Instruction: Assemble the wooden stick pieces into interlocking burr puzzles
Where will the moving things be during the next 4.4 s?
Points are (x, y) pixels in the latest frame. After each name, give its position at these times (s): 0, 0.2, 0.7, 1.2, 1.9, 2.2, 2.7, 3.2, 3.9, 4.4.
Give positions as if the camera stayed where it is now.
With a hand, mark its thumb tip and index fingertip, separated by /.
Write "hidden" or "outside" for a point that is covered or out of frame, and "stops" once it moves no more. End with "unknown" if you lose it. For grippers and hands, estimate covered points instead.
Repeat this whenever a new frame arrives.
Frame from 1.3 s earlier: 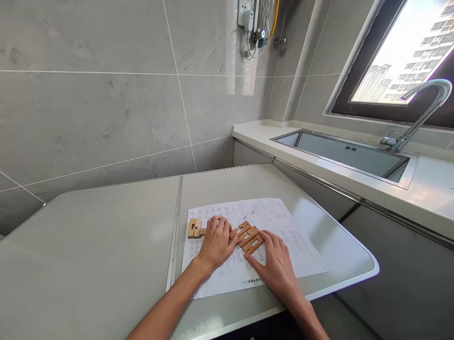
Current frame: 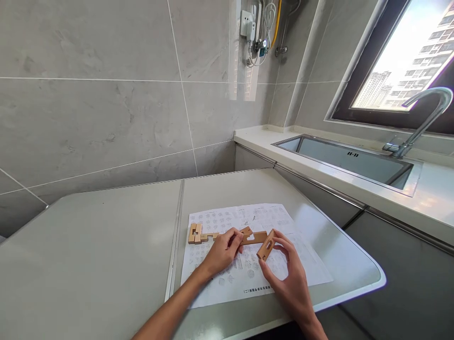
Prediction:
dark flat wooden piece with closed slot: (267, 246) (269, 247) (262, 252) (257, 257) (256, 257) (255, 257) (254, 257) (235, 226) (236, 229) (237, 223)
dark flat notched wooden piece: (255, 238) (254, 240) (246, 249) (244, 251) (251, 255) (251, 255) (250, 256) (234, 226) (237, 230) (234, 225)
dark flat notched wooden piece: (245, 233) (245, 233) (245, 233) (245, 233) (245, 233) (245, 233) (245, 233) (245, 233) (244, 232) (250, 208)
left hand: (244, 235)/(242, 247) (244, 234)/(239, 247) (239, 240)/(236, 252) (238, 239)/(238, 252) (248, 244)/(240, 255) (249, 245)/(240, 255) (249, 245)/(241, 257) (227, 218)/(223, 231) (228, 220)/(226, 232) (231, 226)/(232, 230)
right hand: (264, 258)/(272, 239) (266, 262)/(273, 241) (261, 269)/(263, 244) (255, 275)/(257, 247) (258, 276)/(258, 245) (256, 277)/(257, 245) (255, 275)/(257, 243) (261, 246)/(254, 236) (247, 235)/(248, 236) (256, 213)/(259, 223)

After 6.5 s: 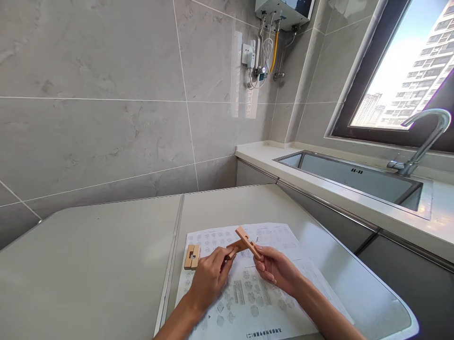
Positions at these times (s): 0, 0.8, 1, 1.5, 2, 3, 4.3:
dark flat wooden piece with closed slot: (240, 246) (245, 251) (245, 250) (257, 233) (271, 223) (275, 220) (275, 220)
dark flat notched wooden piece: (232, 252) (240, 253) (240, 252) (257, 234) (272, 225) (275, 221) (275, 221)
dark flat notched wooden piece: (248, 243) (241, 254) (242, 254) (257, 233) (272, 224) (276, 221) (276, 221)
light notched wooden block: (189, 257) (189, 257) (189, 257) (189, 258) (190, 259) (202, 258) (218, 256)
light notched wooden block: (211, 261) (211, 261) (211, 261) (211, 261) (211, 261) (211, 261) (244, 234)
left hand: (231, 258)/(235, 256) (234, 261)/(235, 263) (235, 259)/(235, 263) (220, 246)/(219, 242) (206, 275)/(205, 241) (212, 261)/(210, 259) (222, 279)/(218, 248)
right hand: (255, 247)/(261, 261) (245, 260)/(250, 271) (245, 261)/(252, 272) (263, 236)/(262, 248) (274, 224)/(277, 230) (260, 230)/(264, 244) (247, 234)/(239, 235)

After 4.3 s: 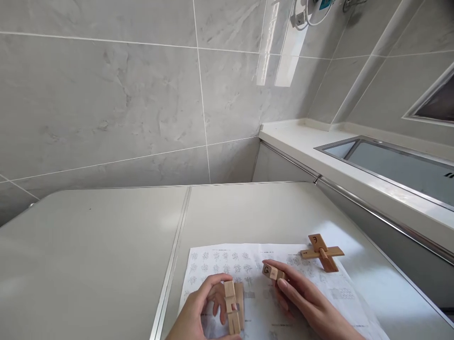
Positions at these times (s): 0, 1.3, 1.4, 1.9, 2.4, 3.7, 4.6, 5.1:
light notched wooden block: (231, 307) (232, 308) (233, 309) (234, 313) (233, 311) (231, 301) (231, 312) (236, 317)
light notched wooden block: (240, 304) (240, 304) (240, 304) (240, 304) (240, 304) (241, 290) (229, 283) (234, 307)
light notched wooden block: (274, 273) (244, 305) (233, 311) (231, 306) (230, 303) (225, 291) (230, 295) (230, 314)
left hand: outside/(231, 282) outside/(233, 279) outside/(234, 282) outside/(239, 294) outside/(239, 295) (241, 325)/(233, 284) outside/(235, 282) outside/(240, 290)
right hand: (280, 277)/(263, 265) (255, 300)/(254, 313) (248, 306)/(249, 322) (243, 303)/(250, 325) (242, 291)/(251, 318) (250, 311)/(240, 295) (245, 317)/(242, 283) (243, 302)/outside

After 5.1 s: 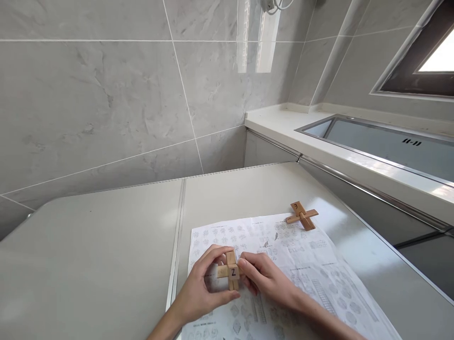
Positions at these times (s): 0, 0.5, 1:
light notched wooden block: (232, 269) (262, 219) (278, 215)
light notched wooden block: (233, 272) (261, 217) (279, 213)
light notched wooden block: (228, 271) (262, 217) (279, 214)
left hand: (239, 295)/(234, 253) (230, 268)/(228, 243) (228, 267)/(227, 244)
right hand: (236, 257)/(248, 284) (259, 223)/(260, 231) (277, 212)/(273, 220)

